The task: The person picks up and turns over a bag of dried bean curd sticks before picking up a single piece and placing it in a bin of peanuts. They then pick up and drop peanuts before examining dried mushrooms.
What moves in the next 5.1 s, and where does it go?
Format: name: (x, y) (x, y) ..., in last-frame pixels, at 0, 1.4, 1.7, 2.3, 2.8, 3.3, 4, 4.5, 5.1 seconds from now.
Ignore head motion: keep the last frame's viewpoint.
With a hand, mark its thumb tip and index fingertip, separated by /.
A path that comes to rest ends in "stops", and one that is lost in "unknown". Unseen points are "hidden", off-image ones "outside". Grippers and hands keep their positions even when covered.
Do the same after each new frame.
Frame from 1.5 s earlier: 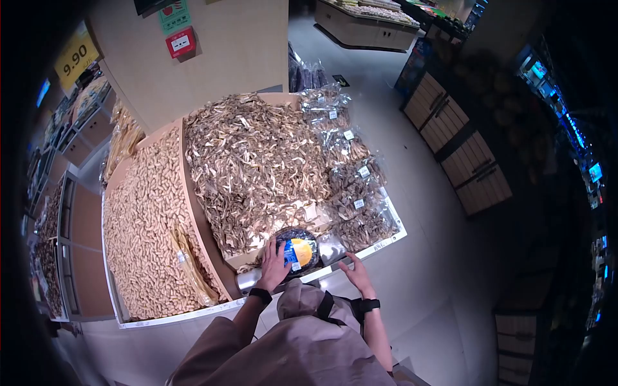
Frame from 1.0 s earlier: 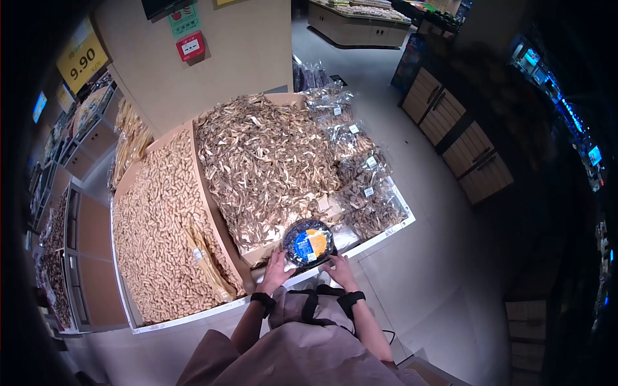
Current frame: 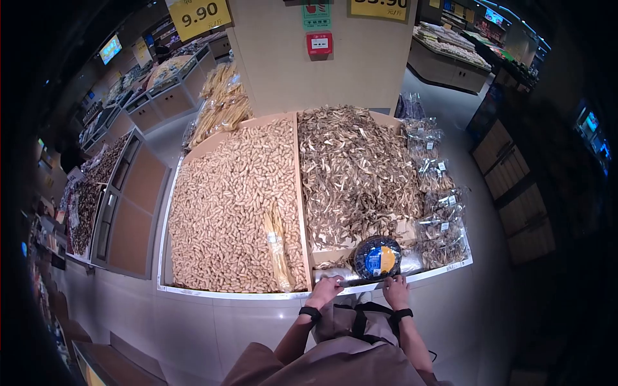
left hand: (342, 289)/(343, 279) (362, 292)/(355, 285) (313, 304)/(307, 296) (236, 343)/(230, 336) (199, 327)/(193, 320) (174, 311)/(171, 304) (125, 305)/(121, 297) (118, 279)/(118, 273) (124, 234)/(125, 226)
right hand: (384, 288)/(387, 280) (396, 286)/(397, 275) (344, 291)/(342, 285) (256, 311)/(254, 301) (212, 288)/(217, 276) (206, 276)/(214, 265) (168, 277)/(179, 268) (160, 256)/(173, 247) (153, 216)/(173, 220)

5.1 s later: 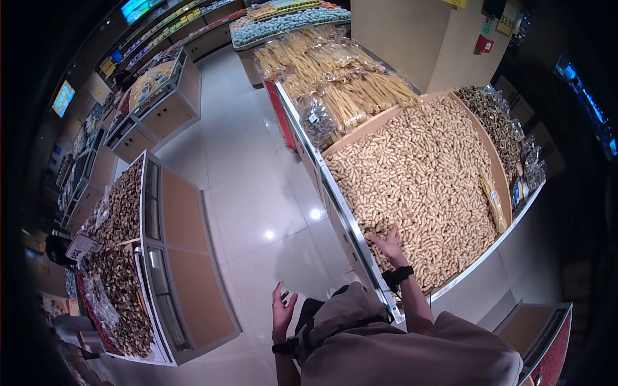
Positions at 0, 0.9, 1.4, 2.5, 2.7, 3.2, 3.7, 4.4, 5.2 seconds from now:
handful of peanuts in shells: hidden hidden hidden hidden hidden (369, 164) (368, 166) (378, 145) (378, 138)
left hand: (295, 296)/(282, 283) (295, 195)/(296, 178) (342, 167)/(343, 159) (355, 177)/(365, 156) (355, 175)/(366, 156) (362, 170)/(370, 158) (367, 159)/(372, 161) (383, 135)/(389, 146) (380, 136)/(383, 141)
right hand: (368, 235)/(395, 225) (345, 189)/(378, 184) (359, 173)/(377, 176) (354, 180)/(374, 163) (356, 178)/(373, 163) (362, 171)/(379, 164) (371, 169)/(381, 169) (393, 145)/(388, 143) (391, 127)/(386, 125)

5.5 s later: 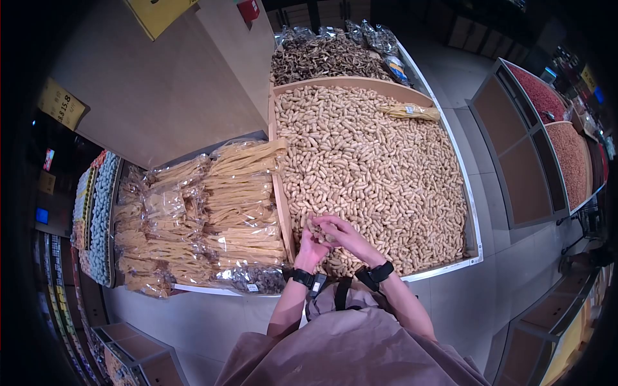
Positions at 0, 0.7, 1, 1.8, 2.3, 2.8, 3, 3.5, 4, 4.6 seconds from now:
handful of peanuts in shells: (321, 232) (323, 231) (325, 226) (337, 221) (337, 220) (336, 223) (336, 225) (330, 230) (334, 234) (333, 239)
left hand: (307, 220)/(320, 217) (311, 222)/(323, 219) (314, 214)/(325, 212) (323, 209)/(331, 203) (318, 209)/(328, 206) (316, 208)/(325, 209) (316, 210)/(325, 210) (309, 218)/(315, 217) (319, 223)/(326, 223) (316, 233)/(322, 228)
right hand: (325, 226)/(316, 224) (324, 224)/(318, 217) (348, 207)/(346, 201) (356, 207)/(344, 203) (358, 207)/(347, 204) (355, 212)/(341, 212) (355, 212)/(342, 212) (356, 218)/(349, 218) (356, 220)/(351, 223) (355, 227)/(348, 227)

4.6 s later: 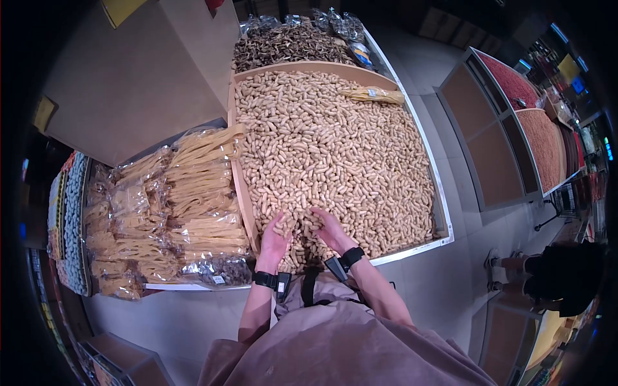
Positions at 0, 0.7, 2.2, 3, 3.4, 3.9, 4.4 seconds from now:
left hand: (277, 218)/(283, 213) (278, 210)/(272, 206) (283, 197)/(295, 198) (284, 198)/(293, 197) (298, 209)/(295, 199) (311, 241)/(299, 211) (312, 255)/(300, 216)
right hand: (317, 210)/(309, 211) (332, 206)/(328, 203) (315, 194)/(305, 194) (317, 193)/(304, 199) (312, 200)/(300, 202) (309, 222)/(304, 208) (318, 257)/(302, 220)

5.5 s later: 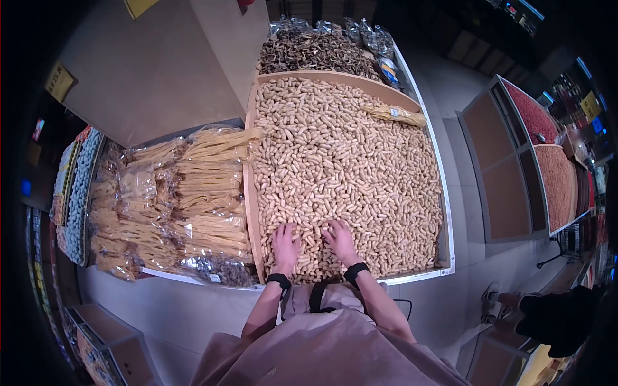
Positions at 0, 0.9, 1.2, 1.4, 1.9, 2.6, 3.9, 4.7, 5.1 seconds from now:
single peanut in shell: hidden hidden (312, 235) (312, 234) (314, 223) (309, 222) (313, 222) stops
left hand: (299, 239)/(295, 227) (292, 235)/(294, 228) (312, 242)/(310, 234) (311, 240)/(308, 235) (315, 236)/(310, 225) (305, 229)/(306, 220) stops
right hand: (324, 231)/(328, 223) (319, 241)/(319, 231) (320, 240)/(318, 231) (319, 240)/(317, 232) (317, 229)/(318, 221) (313, 231)/(313, 221) unknown

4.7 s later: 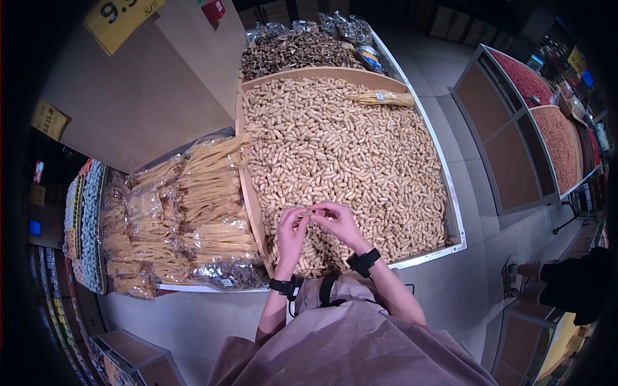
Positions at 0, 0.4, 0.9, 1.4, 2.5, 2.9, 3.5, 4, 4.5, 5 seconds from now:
single peanut in shell: (309, 211) (311, 213) (332, 219) hidden hidden hidden hidden hidden hidden hidden
left hand: (307, 218)/(306, 212) (307, 218)/(305, 213) (309, 254)/(306, 240) (307, 253)/(307, 248) (339, 252)/(337, 247) (339, 244)/(337, 238) (333, 244)/(331, 235) (338, 244)/(336, 237) (339, 244)/(340, 238) (340, 243)/(342, 238)
right hand: (313, 218)/(311, 208) (314, 220)/(312, 211) (330, 221)/(332, 220) (338, 239)/(337, 227) (347, 243)/(347, 239) (345, 245)/(347, 238) (347, 244)/(346, 237) (349, 247)/(347, 240) (351, 244)/(350, 239) (352, 242)/(351, 237)

